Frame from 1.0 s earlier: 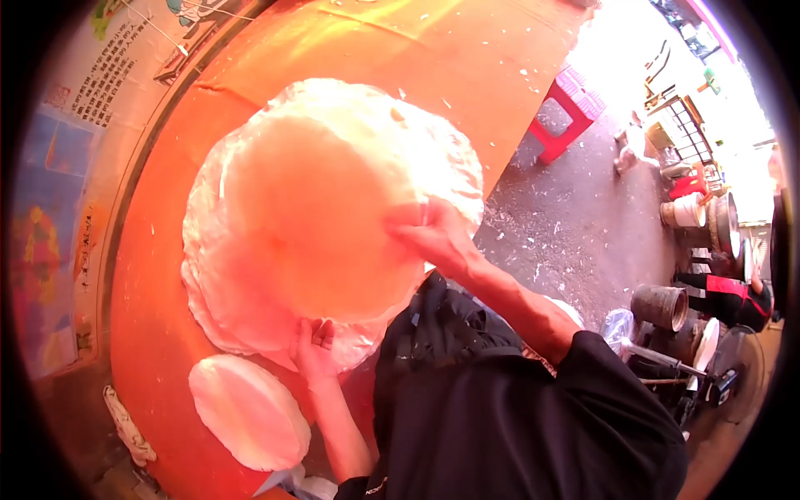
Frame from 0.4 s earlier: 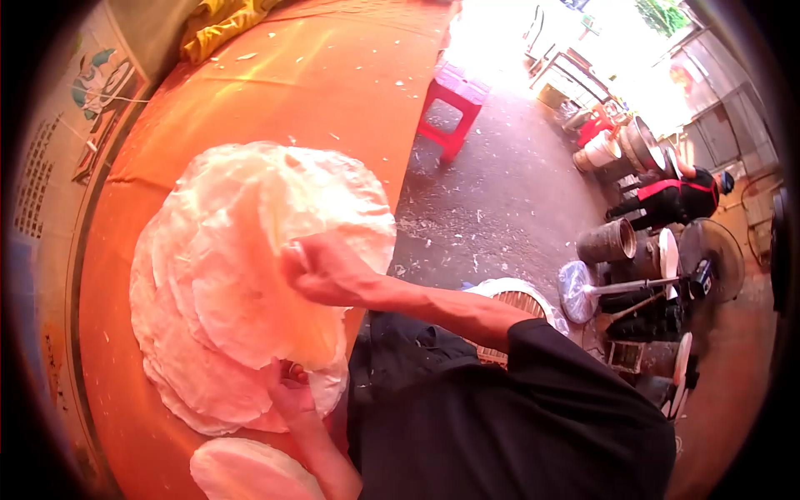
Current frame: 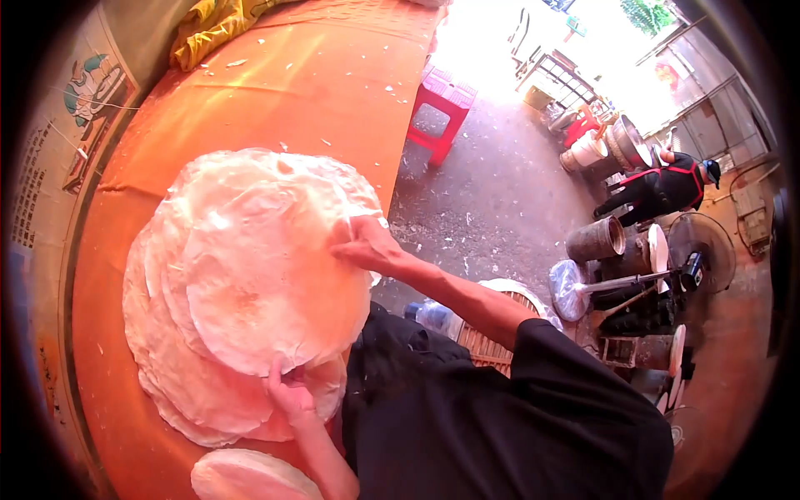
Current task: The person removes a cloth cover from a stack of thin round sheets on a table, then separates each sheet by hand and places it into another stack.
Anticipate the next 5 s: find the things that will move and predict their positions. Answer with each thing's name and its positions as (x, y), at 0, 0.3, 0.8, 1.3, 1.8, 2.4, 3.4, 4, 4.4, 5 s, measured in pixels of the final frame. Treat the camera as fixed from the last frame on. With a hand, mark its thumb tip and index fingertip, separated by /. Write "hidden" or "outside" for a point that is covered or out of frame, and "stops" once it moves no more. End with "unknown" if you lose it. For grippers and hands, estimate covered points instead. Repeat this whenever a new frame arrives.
thin round white sheet: (275, 278) (270, 276) (264, 294) (249, 307) (265, 276) (261, 281) (287, 288) (279, 283) (302, 209) hidden
left hand: (272, 361)/(265, 349) (265, 357)/(267, 341) (265, 340)/(269, 317) (277, 365)/(271, 362) (296, 359)/(292, 357) (289, 357)/(288, 341) (297, 346)/(296, 334) (306, 324)/(302, 313) (303, 341)/(307, 331) (288, 367)/(304, 336)
right hand: (335, 249)/(332, 245) (347, 246)/(358, 214) (280, 259)/(275, 257) (275, 235)/(278, 233) (319, 288)/(318, 291) (323, 273)/(314, 272) (316, 192)/(302, 194) (338, 316)/(318, 298) (300, 146)/(297, 133) (324, 337)/(323, 332)

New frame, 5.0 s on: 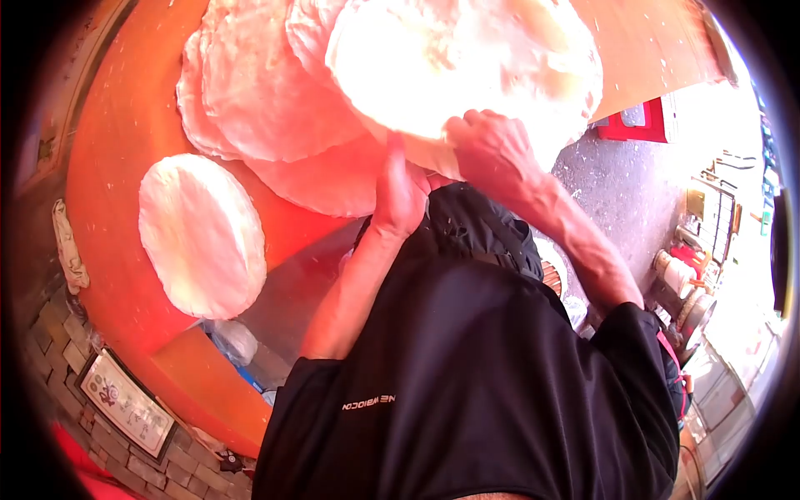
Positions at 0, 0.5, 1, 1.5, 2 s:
thin round white sheet: hidden hidden (414, 36) (449, 27) (437, 23)
left hand: (395, 132)/(438, 123) (389, 121)/(426, 112) (387, 109)/(391, 102) (403, 80)/(401, 77) (412, 65)/(426, 69)
right hand: (462, 145)/(465, 139) (466, 168)/(464, 134) (596, 28)/(591, 30) (479, 66)/(476, 61) (467, 78)/(462, 49)

